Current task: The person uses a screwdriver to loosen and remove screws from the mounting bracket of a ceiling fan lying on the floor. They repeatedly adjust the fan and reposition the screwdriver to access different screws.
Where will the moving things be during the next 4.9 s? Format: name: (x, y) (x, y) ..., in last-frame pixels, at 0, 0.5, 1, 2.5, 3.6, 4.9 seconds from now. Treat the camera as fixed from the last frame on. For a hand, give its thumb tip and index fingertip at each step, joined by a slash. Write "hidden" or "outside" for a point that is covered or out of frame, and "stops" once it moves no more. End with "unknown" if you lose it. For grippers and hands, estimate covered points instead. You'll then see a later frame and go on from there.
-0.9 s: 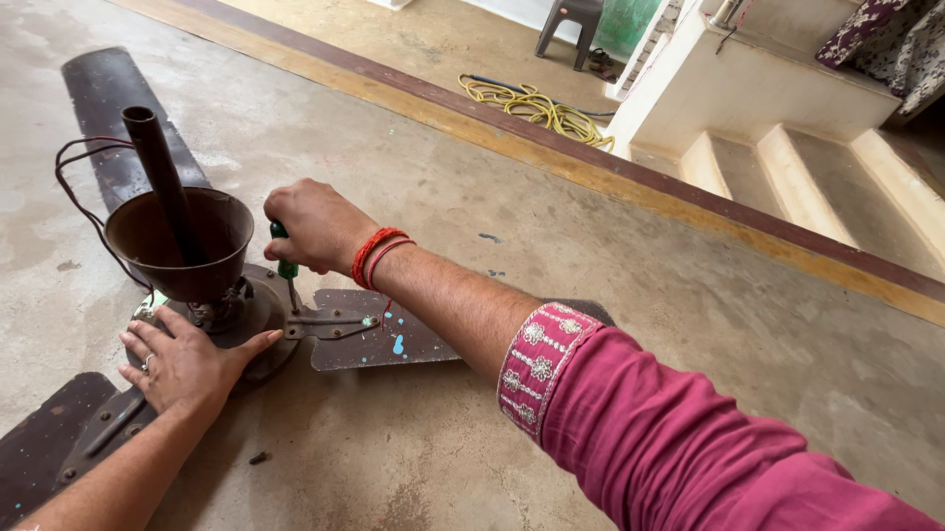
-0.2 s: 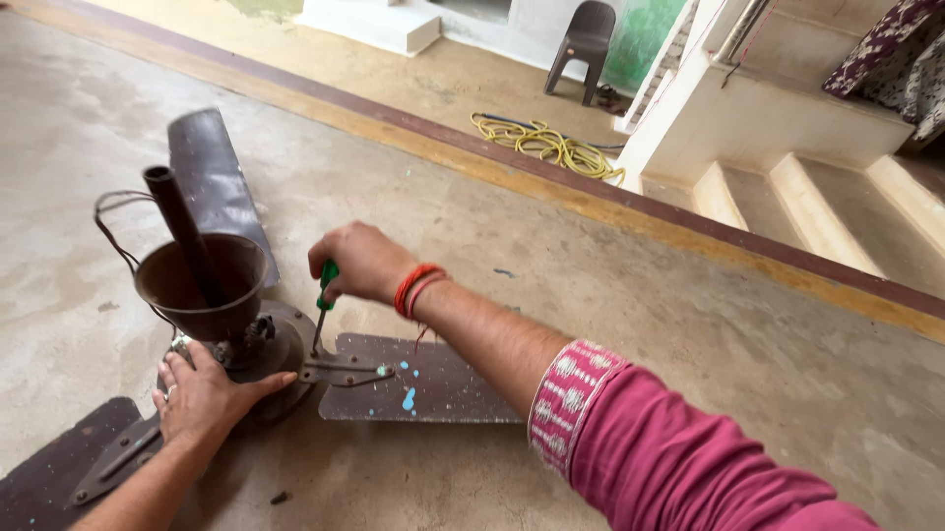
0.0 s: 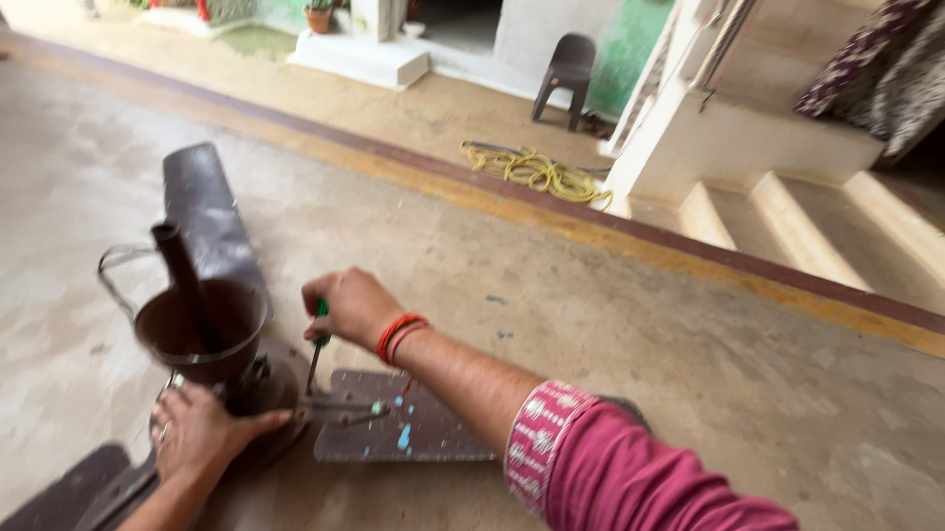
green-handled screwdriver: (320, 336) (328, 336) (328, 338) (314, 355) (319, 353) (310, 366)
left hand: (286, 418)/(178, 388) (288, 421)/(189, 388) (290, 422)/(188, 389) (290, 439)/(197, 385) (284, 435)/(201, 398) (320, 371)/(314, 367)
right hand: (309, 337)/(318, 313) (328, 329)/(321, 322) (330, 333)/(323, 329) (327, 354)/(315, 333) (325, 381)/(327, 345) (299, 360)/(305, 355)

